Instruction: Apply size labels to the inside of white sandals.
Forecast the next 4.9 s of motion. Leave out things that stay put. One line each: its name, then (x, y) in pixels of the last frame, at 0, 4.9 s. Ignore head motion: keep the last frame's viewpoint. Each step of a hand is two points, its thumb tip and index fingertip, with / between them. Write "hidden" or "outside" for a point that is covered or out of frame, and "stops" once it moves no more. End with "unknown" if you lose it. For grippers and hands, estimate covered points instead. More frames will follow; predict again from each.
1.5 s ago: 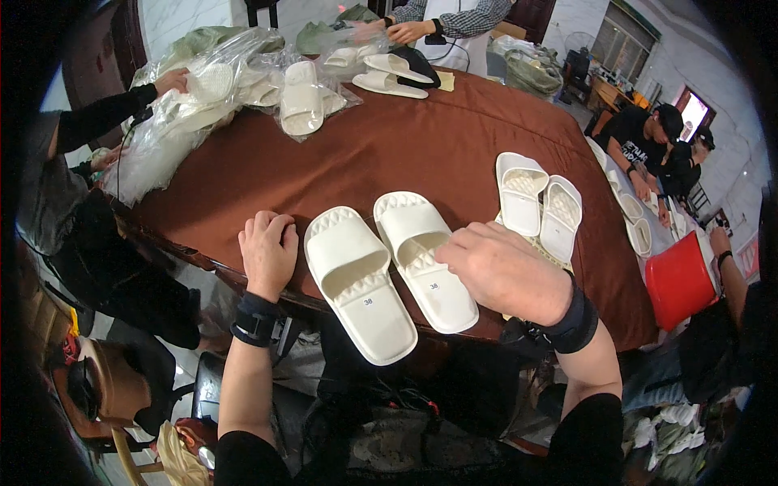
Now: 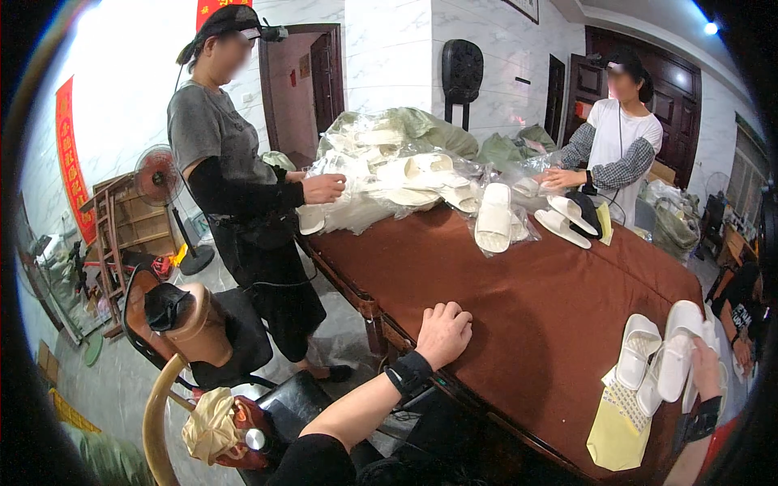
left hand: (468, 324)/(468, 319) (507, 291)/(520, 272)

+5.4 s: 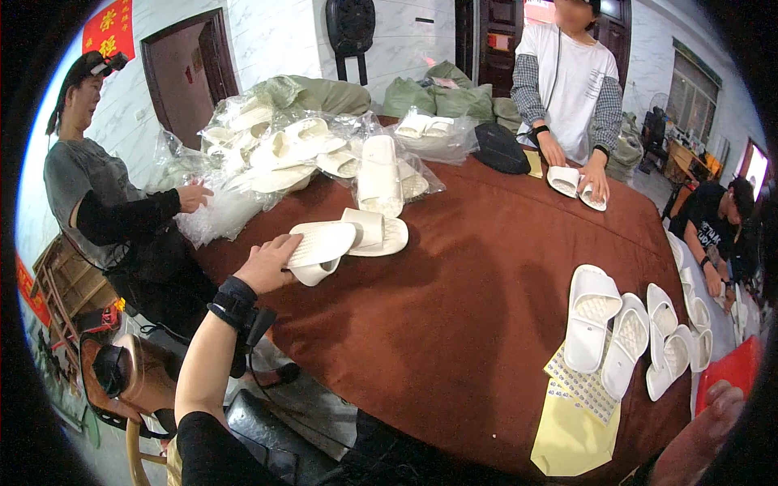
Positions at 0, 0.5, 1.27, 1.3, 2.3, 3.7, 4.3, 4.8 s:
white sandal, size 38: (321, 244) (313, 180) (399, 245) (406, 253) (429, 404) (454, 379) (467, 373) (478, 343)
white sandal, size 38: (368, 234) (368, 234) (492, 331) (492, 330) (471, 321) (471, 321) (422, 332) (406, 327)
left hand: (296, 281)/(300, 239) (298, 201)/(300, 190) (382, 250)/(394, 243) (386, 258)/(400, 252) (410, 420)/(439, 414) (379, 369)/(388, 338) (407, 420)/(399, 380) (428, 441)/(445, 412)

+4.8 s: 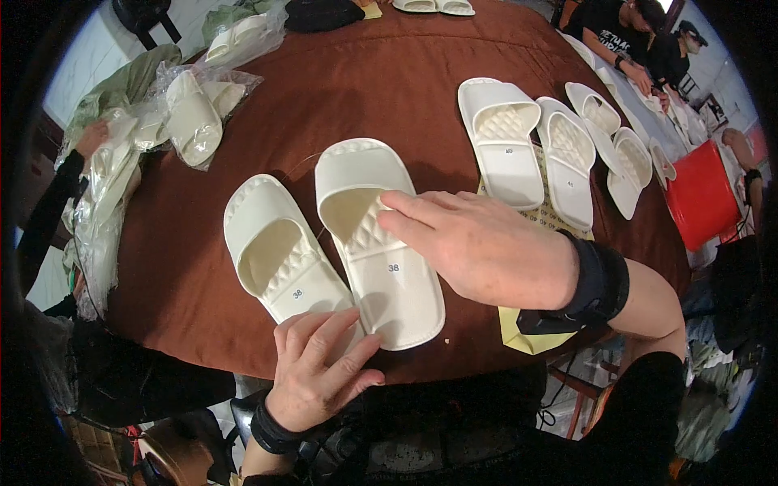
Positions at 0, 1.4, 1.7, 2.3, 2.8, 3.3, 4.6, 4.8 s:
left hand: (379, 379)/(374, 340) (393, 349)/(399, 324) (392, 345)/(397, 320) (390, 346)/(395, 321) (391, 347)/(398, 318) (391, 346)/(397, 318) (399, 348)/(405, 320) (399, 348)/(405, 320)
right hand: (425, 250)/(409, 226) (403, 268)/(386, 253) (400, 264)/(379, 246) (397, 267)/(375, 245) (399, 269)/(370, 244) (401, 269)/(372, 244) (417, 253)/(400, 245) (418, 254)/(397, 243)

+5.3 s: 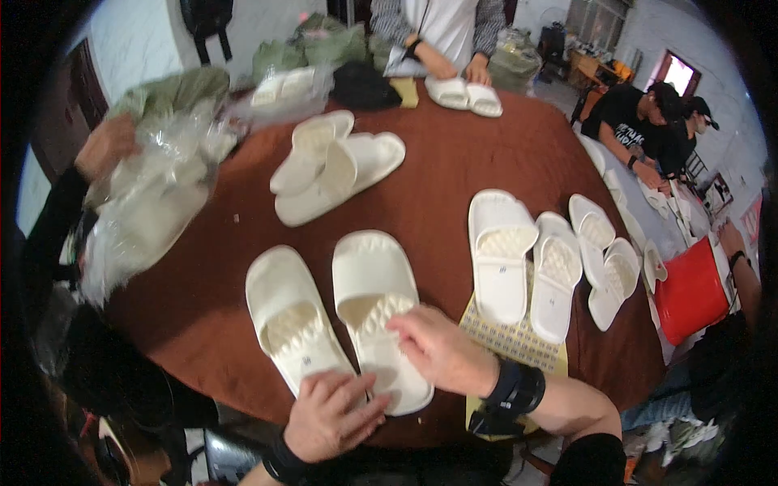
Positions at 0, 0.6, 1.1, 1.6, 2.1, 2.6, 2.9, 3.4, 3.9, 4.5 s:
white sandal, size 38: (379, 318) (379, 318) (379, 318) (379, 318) (379, 318) (379, 318) (379, 318) (379, 318) (379, 318) (400, 325)
white sandal, size 38: (294, 323) (294, 323) (294, 323) (294, 323) (294, 323) (294, 323) (298, 336) (295, 331) (298, 335) (326, 336)
left hand: (375, 418)/(387, 396) (372, 415)/(384, 395) (372, 412)/(383, 394) (371, 412)/(381, 396) (369, 409)/(380, 392) (353, 414)/(359, 397) (261, 364)/(260, 344) (251, 351)/(249, 330) (269, 346)/(260, 315) (297, 349)/(297, 311)
right hand: (405, 340)/(395, 325) (395, 345)/(387, 327) (393, 345)/(384, 325) (390, 346)/(382, 326) (390, 343)/(382, 326) (387, 347)/(379, 329) (387, 347)/(380, 328) (391, 346)/(378, 327) (393, 346)/(378, 328) (412, 327)/(398, 308)

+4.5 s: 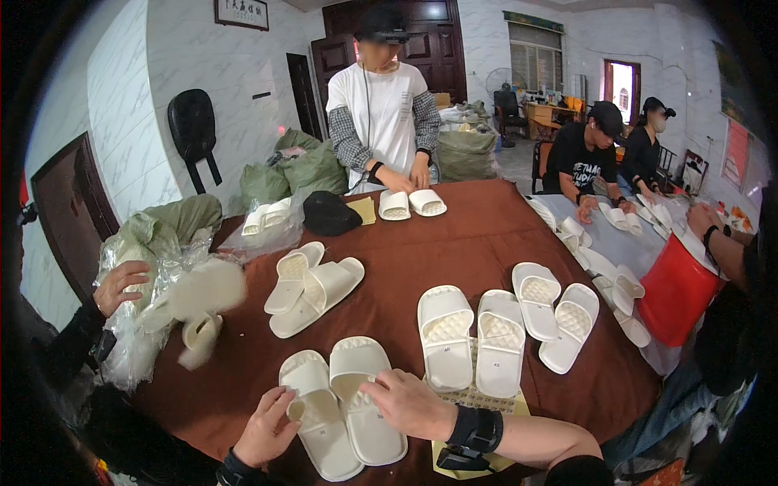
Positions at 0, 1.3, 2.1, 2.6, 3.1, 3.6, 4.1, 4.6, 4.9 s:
white sandal, size 38: (367, 399) (372, 400) (372, 400) (372, 400) (367, 396) (374, 396) (377, 367) (531, 235) (530, 248)
white sandal, size 38: (317, 413) (323, 413) (323, 413) (323, 413) (318, 411) (325, 409) (329, 394) (480, 243) (483, 263)
left hand: (295, 423)/(292, 395) (420, 482)/(434, 458) (293, 444)/(302, 420) (270, 439)/(266, 422) (278, 440)/(275, 429) stops
right hand: (379, 400)/(366, 387) (380, 402)/(370, 392) outside outside (354, 398)/(349, 392) (347, 401)/(341, 393) (359, 380)/(361, 374) (515, 243)/(502, 234) (504, 265)/(495, 253)

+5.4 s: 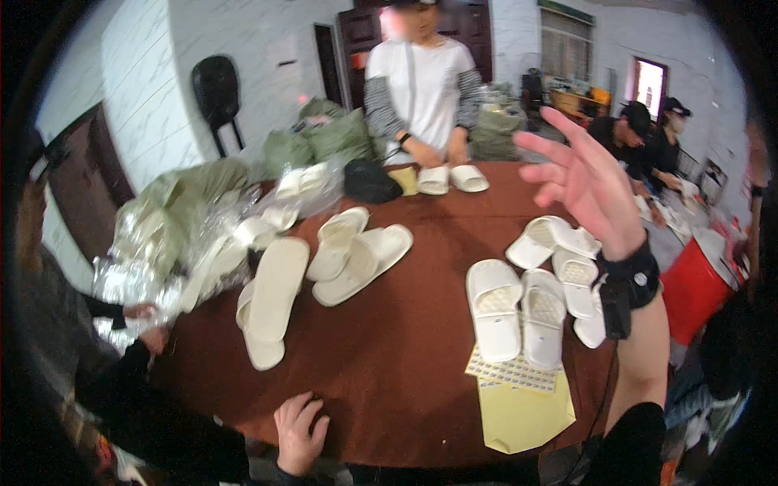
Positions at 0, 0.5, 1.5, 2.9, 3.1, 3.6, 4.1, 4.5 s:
white sandal, size 45: (275, 300) (277, 296) (244, 236) (317, 359) (316, 357) (319, 358) (353, 358) (366, 363)
white sandal, size 45: (247, 310) (247, 310) (322, 297) (393, 360) (391, 356) (389, 356) (415, 350) (425, 357)
left hand: (325, 421)/(318, 404) (289, 340)/(262, 303) (202, 278)/(237, 268) (288, 391)/(307, 378) (289, 401)/(281, 377) (305, 411)/(295, 380) (335, 418)/(330, 394) (356, 420)/(350, 393)
right hand: (580, 127)/(543, 112) (507, 267)/(479, 232) (508, 331)/(480, 286) (425, 362)/(411, 340) (418, 352)/(407, 329) (406, 346)/(399, 310) (431, 332)/(412, 286) (440, 335)/(427, 296)

